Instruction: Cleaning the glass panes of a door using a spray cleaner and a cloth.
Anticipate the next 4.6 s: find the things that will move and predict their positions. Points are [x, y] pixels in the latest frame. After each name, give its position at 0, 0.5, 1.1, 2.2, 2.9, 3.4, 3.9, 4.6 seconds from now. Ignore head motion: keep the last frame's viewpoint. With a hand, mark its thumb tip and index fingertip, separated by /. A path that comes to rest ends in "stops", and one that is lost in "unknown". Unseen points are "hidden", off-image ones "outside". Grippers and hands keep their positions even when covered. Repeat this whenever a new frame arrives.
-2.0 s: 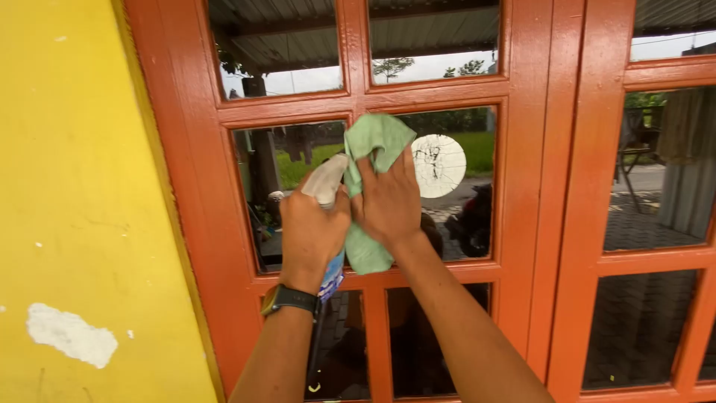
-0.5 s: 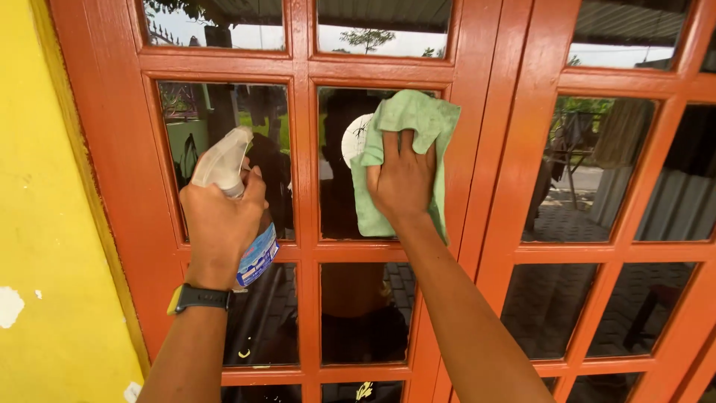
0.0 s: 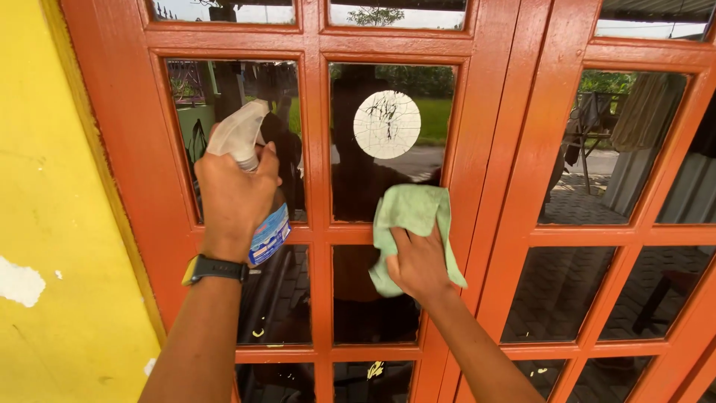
clear spray bottle with blue label: [253, 186] [254, 182] [248, 182] [268, 182] [266, 189] [284, 184] [277, 183] [274, 184]
light green cloth: [414, 235] [436, 96] [357, 236] [340, 245] [423, 143] [420, 200] [411, 192] [403, 178]
left hand: [271, 145]/[256, 117] [271, 141]/[260, 108] [271, 142]/[260, 112] [289, 144]/[270, 135] [286, 149]/[273, 138] [307, 154]/[293, 138] [300, 146]/[289, 134] [297, 149]/[286, 126]
right hand: [399, 253]/[395, 222] [398, 89]/[404, 52] [336, 255]/[340, 234] [317, 247]/[330, 232] [398, 127]/[404, 110] [401, 183]/[409, 166] [397, 192]/[400, 184] [378, 170]/[408, 132]

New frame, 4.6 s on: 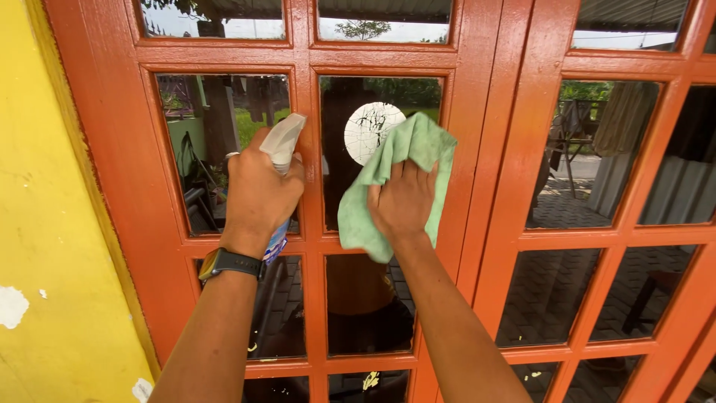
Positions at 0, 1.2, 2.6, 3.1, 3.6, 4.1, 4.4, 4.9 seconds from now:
clear spray bottle with blue label: [275, 190] [267, 194] [259, 195] stops
light green cloth: [399, 181] [403, 126] [418, 179] [405, 224] [426, 152] [335, 159] [355, 232] [348, 133]
left hand: [297, 156]/[286, 135] [295, 159]/[298, 122] [269, 154]/[259, 131] [271, 157]/[264, 121] [273, 158]/[269, 118] [274, 152]/[267, 115] stops
right hand: [375, 175]/[402, 138] [375, 129]/[402, 98] [402, 188]/[423, 170] [389, 224]/[410, 193] [404, 135]/[417, 104] [319, 149]/[321, 117] [336, 238]/[337, 213] [331, 129]/[345, 92]

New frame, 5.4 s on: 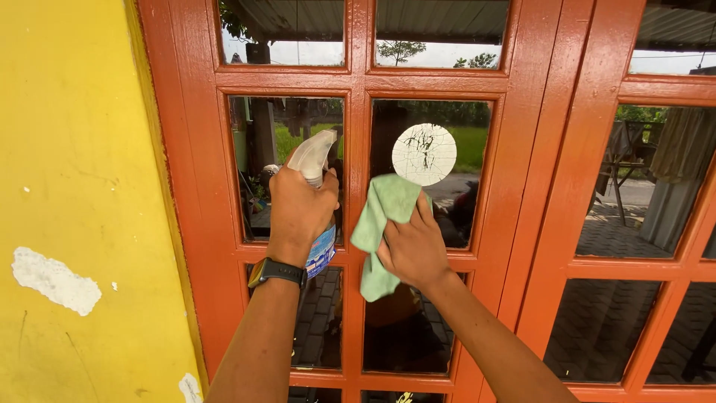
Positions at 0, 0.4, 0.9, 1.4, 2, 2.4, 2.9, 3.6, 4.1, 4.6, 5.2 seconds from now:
light green cloth: [387, 229] [407, 186] [390, 201] [383, 227] [446, 173] [452, 238] [458, 147] [441, 224] [416, 238] [395, 181] [456, 191]
left hand: [328, 172]/[329, 138] [330, 171]/[327, 139] [326, 166]/[320, 136] [332, 169]/[327, 137] [332, 172]/[327, 138] [335, 171]/[332, 159] [341, 171]/[337, 144] [333, 170]/[327, 139] [334, 169]/[329, 154] [340, 170]/[334, 139] [343, 173]/[342, 141]
right hand: [378, 235]/[386, 206] [389, 196]/[417, 176] [365, 203]/[385, 173] [379, 219]/[389, 209] [439, 165]/[448, 134] [453, 237]/[462, 208] [429, 160]/[444, 125] [413, 213]/[438, 182] [378, 240]/[392, 209] [368, 189]/[385, 151] [430, 192]/[452, 157]

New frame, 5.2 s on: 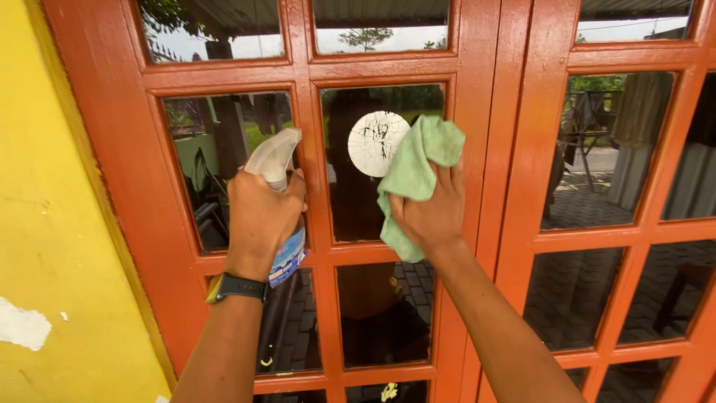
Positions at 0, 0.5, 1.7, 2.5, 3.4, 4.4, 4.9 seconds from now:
clear spray bottle with blue label: [280, 209] [324, 200] [283, 202] [275, 200] [274, 202] [280, 207] [283, 210]
light green cloth: [418, 179] [431, 208] [424, 266] [421, 274] [348, 171] [360, 134] [359, 164]
left hand: [296, 170]/[292, 137] [348, 180]/[342, 164] [308, 168]/[305, 152] [297, 167]/[292, 152] [295, 166]/[290, 140] [296, 168]/[287, 156] [301, 165]/[290, 136]
right hand: [393, 182]/[411, 144] [418, 216]/[437, 198] [402, 268]/[413, 248] [419, 273]/[420, 245] [321, 173]/[337, 135] [330, 139]/[352, 110] [321, 166]/[339, 137]

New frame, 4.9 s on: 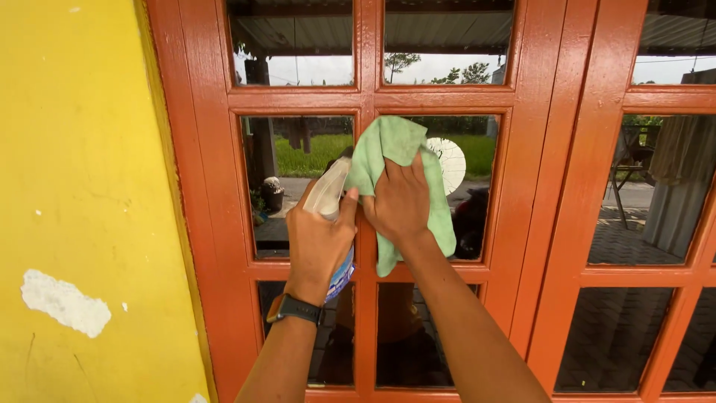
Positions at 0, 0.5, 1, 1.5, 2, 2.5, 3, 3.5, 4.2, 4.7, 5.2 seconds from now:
clear spray bottle with blue label: [333, 229] [354, 232] [304, 243] [326, 247] [331, 234] [335, 199] [320, 260] [317, 292] [324, 302] [327, 295] [325, 296]
light green cloth: [397, 188] [406, 293] [406, 247] [405, 275] [397, 231] [383, 292] [393, 253] [396, 287] [400, 298] [393, 293] [393, 294]
left hand: [352, 189]/[344, 163] [406, 203]/[381, 202] [353, 241]/[361, 222] [370, 235]/[370, 212] [381, 213]/[379, 200] [390, 206]/[399, 197] [365, 238]/[361, 218] [363, 278]/[363, 258] [362, 283]/[361, 260] [369, 281]/[365, 258] [368, 279]/[365, 256]
right hand: [362, 189]/[380, 162] [373, 306]/[385, 278] [372, 248]/[382, 221] [373, 278]/[387, 249] [367, 229]/[374, 195] [369, 299]/[381, 271] [373, 258]/[382, 221] [381, 287]/[380, 261] [380, 300]/[384, 264] [381, 296]/[392, 277] [381, 291]/[399, 290]

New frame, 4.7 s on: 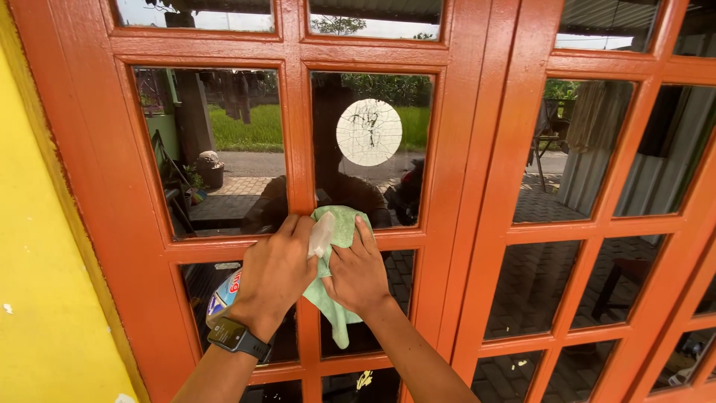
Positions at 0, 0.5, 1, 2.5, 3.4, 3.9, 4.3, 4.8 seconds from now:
clear spray bottle with blue label: [266, 274] [265, 275] [274, 263] [272, 264] [276, 266] [277, 269] [278, 272] [272, 298]
light green cloth: [339, 266] [339, 267] [342, 266] [404, 217] [357, 190] [360, 240] [356, 241] [352, 239]
left hand: [312, 256]/[307, 233] [311, 255]/[307, 231] [313, 242]/[307, 227] [295, 231]/[298, 204] [281, 231]/[288, 219] [283, 232]/[287, 222] [282, 232]/[284, 227] [269, 252]/[264, 228]
right hand: [327, 270]/[338, 250] [327, 265]/[345, 262] [325, 265]/[332, 240] [397, 230]/[406, 192] [348, 211]/[353, 192] [356, 271]/[349, 250] [349, 270]/[345, 248] [344, 268]/[336, 243]

